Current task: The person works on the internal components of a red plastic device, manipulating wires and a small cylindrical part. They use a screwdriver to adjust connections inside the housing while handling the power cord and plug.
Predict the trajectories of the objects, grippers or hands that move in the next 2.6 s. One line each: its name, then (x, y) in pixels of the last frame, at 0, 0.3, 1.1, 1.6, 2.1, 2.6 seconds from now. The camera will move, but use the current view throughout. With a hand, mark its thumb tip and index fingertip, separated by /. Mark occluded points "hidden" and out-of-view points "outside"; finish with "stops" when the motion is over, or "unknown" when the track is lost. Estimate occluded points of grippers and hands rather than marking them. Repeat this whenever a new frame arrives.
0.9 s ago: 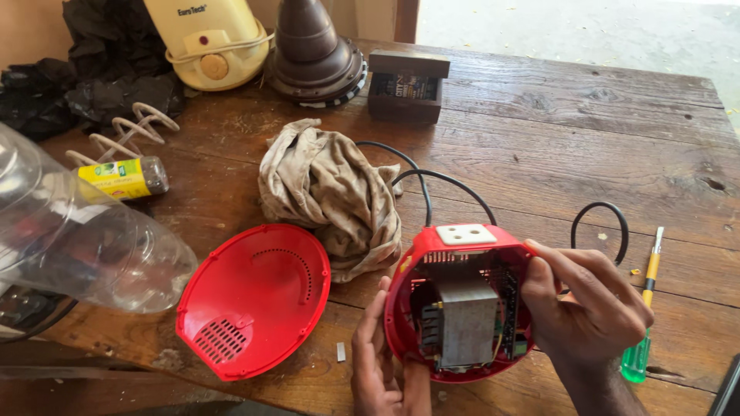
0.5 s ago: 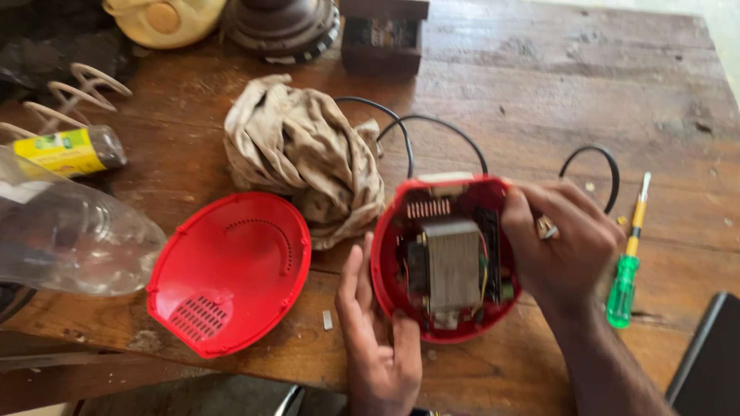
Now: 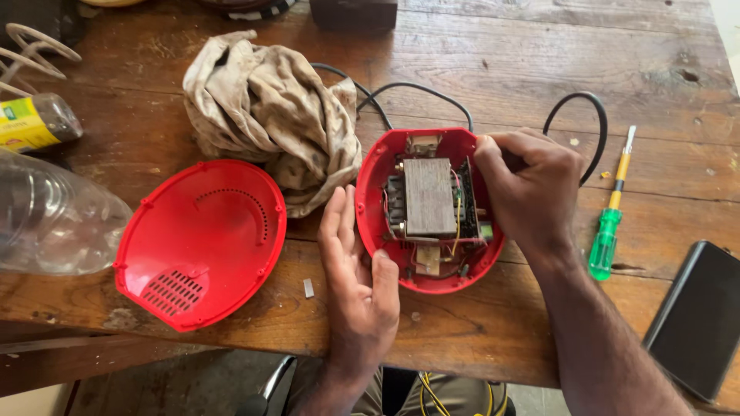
red plastic device housing with transformer: (430, 210) (432, 209) (444, 203) stops
left hand: (384, 253)/(338, 191) (381, 255)/(351, 197) (486, 324)/(474, 278) (479, 317)/(470, 267) stops
right hand: (486, 137)/(483, 136) (495, 137)/(491, 136) (583, 278)/(598, 255) (586, 280)/(610, 255) (583, 280)/(605, 255) (576, 280)/(597, 252)

